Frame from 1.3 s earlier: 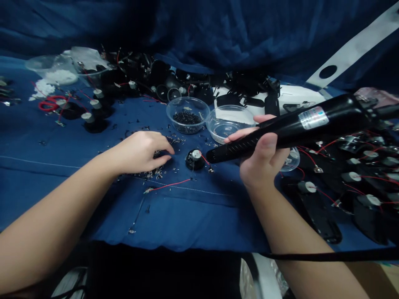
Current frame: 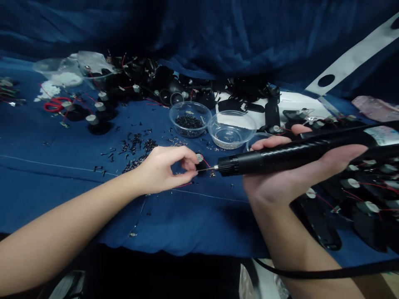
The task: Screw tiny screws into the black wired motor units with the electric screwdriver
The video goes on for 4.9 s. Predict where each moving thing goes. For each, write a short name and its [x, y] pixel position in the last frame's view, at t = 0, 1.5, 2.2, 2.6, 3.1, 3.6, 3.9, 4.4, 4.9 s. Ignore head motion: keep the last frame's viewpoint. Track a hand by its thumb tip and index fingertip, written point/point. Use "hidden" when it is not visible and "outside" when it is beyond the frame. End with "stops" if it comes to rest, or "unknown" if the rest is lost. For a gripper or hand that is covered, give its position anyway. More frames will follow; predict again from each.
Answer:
black electric screwdriver: [309, 152] [316, 150] [324, 145] [324, 145] [323, 144] [323, 144] [321, 145] [321, 144] [317, 144]
round black motor unit with silver cap: [199, 161] [199, 161] [199, 161] [199, 162] [198, 159] [196, 154] [194, 153] [195, 152] [192, 148]
red and blue wire with small circuit board: [147, 195] [147, 195] [218, 210] [220, 217] [219, 219] [212, 205] [209, 204] [208, 195] [204, 182]
left hand: [194, 169]/[196, 165] [191, 171]/[194, 168] [200, 173]/[200, 174] [196, 177]/[200, 177] [196, 175]/[201, 177] [190, 164]/[192, 166] [184, 169]/[188, 169] [189, 164]/[191, 162] [182, 156]/[181, 157]
right hand: [385, 137]/[293, 129] outside/[311, 129] outside/[317, 126] [396, 129]/[315, 126] outside/[312, 125] [388, 127]/[311, 125] [384, 128]/[311, 126] [384, 130]/[310, 127] [383, 129]/[308, 128]

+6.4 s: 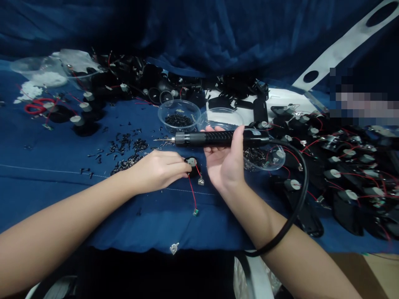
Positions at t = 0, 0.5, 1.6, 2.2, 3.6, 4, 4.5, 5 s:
black electric screwdriver: [218, 139] [216, 139] [216, 138] [212, 140] [273, 142] [267, 148] [263, 149] [265, 151]
round black motor unit with silver cap: [191, 165] [192, 165] [196, 173] [198, 176] [192, 167] stops
red and blue wire with small circuit board: [196, 212] [196, 212] [202, 213] [203, 211] [201, 202] stops
left hand: [188, 175]/[192, 174] [184, 174]/[192, 175] [187, 181]/[193, 182] [192, 185]/[192, 187] [184, 180]/[189, 175] [185, 178]/[189, 175] [186, 177]/[188, 175] [187, 173]/[186, 175]
right hand: [244, 122]/[217, 128] [243, 124]/[216, 129] [241, 123]/[215, 127] [236, 125]/[210, 129] [280, 127]/[249, 121] [253, 145]/[241, 126] [247, 155]/[237, 128] [251, 155]/[238, 128]

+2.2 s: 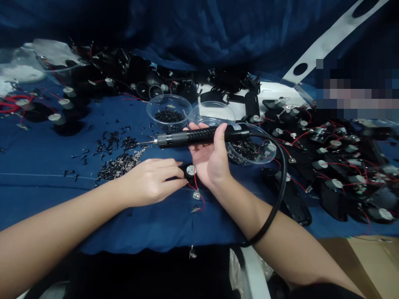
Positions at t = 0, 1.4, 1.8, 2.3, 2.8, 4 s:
black electric screwdriver: [203, 135] [262, 135] [255, 142] [251, 143] [252, 145] hidden
round black motor unit with silver cap: [191, 174] [179, 165] stops
red and blue wire with small circuit board: [196, 208] [188, 201] stops
left hand: [184, 182]/[185, 184] [176, 178]/[181, 172] [177, 176]/[181, 172] [178, 175]/[181, 172] [179, 171]/[179, 173] [179, 178]/[181, 172]
right hand: [226, 120]/[201, 125] [268, 119]/[238, 114] [241, 139]/[229, 120] [234, 150]/[225, 122] [238, 150]/[226, 122] unknown

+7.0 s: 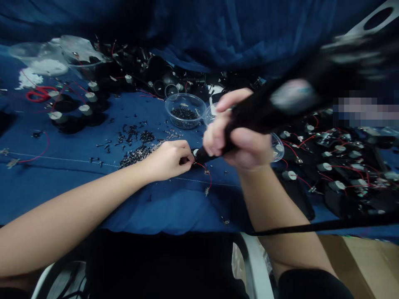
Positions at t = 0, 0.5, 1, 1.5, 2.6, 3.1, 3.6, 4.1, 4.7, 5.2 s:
black electric screwdriver: [265, 112] [275, 128] [249, 133] [251, 131] [255, 132] [262, 128] [262, 126] [261, 127] [285, 123] [278, 122]
round black motor unit with silver cap: [196, 156] [199, 165] stops
oblong black plastic housing plate: hidden hidden hidden hidden [233, 99] [235, 99] [179, 31] [151, 98] [166, 165] [170, 167]
oblong black plastic housing plate: hidden hidden hidden hidden hidden hidden [193, 29] [154, 111] stops
left hand: [191, 161]/[192, 164] [156, 126]/[157, 128] [177, 81]/[178, 82] [210, 106]/[207, 87] [229, 109]/[228, 89] [228, 111]/[237, 81] [189, 61]/[174, 15] [160, 102]/[142, 81] [179, 166]/[180, 169] [183, 165]/[177, 165]
right hand: [240, 134]/[229, 111] [245, 128]/[246, 117] [224, 135]/[226, 123] [225, 135]/[225, 125] [228, 137]/[230, 124] [231, 133]/[234, 121] [238, 128]/[238, 119] [242, 123]/[240, 119] [266, 121]/[257, 116] [257, 122]/[249, 118]

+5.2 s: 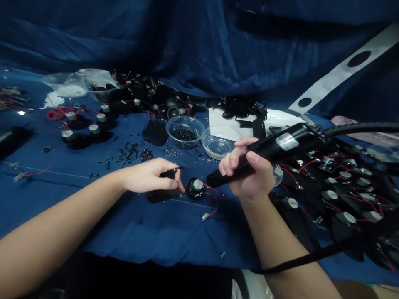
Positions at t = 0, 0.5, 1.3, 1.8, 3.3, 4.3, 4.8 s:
black electric screwdriver: [265, 153] [265, 153] [270, 156] [269, 156] [254, 165] [279, 163] [284, 164]
oblong black plastic housing plate: [165, 188] [177, 183] [181, 184] [180, 187] [180, 190] stops
left hand: [177, 186]/[172, 186] [181, 197]/[192, 162] [182, 196]/[191, 188] [187, 200]/[190, 193] [146, 183]/[153, 190] [184, 177]/[186, 170] [184, 177]/[185, 170]
right hand: [245, 151]/[239, 146] [244, 152]/[238, 146] [244, 156]/[237, 148] [245, 153]/[238, 147] [260, 159]/[238, 141] [321, 150]/[257, 144] [326, 153]/[260, 145]

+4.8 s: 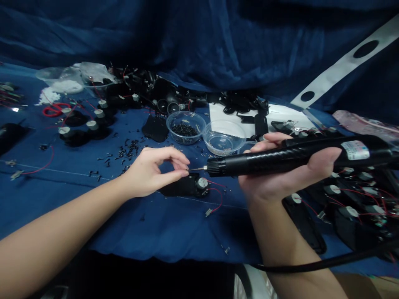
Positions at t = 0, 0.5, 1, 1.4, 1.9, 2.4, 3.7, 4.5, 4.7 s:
black electric screwdriver: [293, 158] [299, 161] [273, 133] [253, 129] [246, 126] [257, 133] [318, 146] [229, 159] [232, 160]
round black motor unit with silver cap: [202, 185] [202, 185] [202, 190] [202, 189] [203, 187] [202, 188] [208, 179] hidden hidden
oblong black plastic housing plate: [183, 186] [183, 186] [192, 191] [192, 191] [188, 181] [197, 190] [197, 178] hidden hidden
left hand: [187, 173]/[188, 166] [189, 176]/[190, 173] [193, 181]/[193, 181] [195, 183]/[192, 182] [196, 194]/[199, 177] [200, 198]/[200, 182] [207, 188]/[204, 165] [111, 118]/[105, 114] [87, 119]/[71, 110]
right hand: [340, 145]/[267, 138] [345, 157]/[264, 141] [234, 146]/[217, 138] [219, 143]/[210, 145] [211, 143]/[205, 143] [232, 144]/[215, 139] [353, 128]/[306, 114] [235, 145]/[215, 149] [231, 148]/[214, 149]

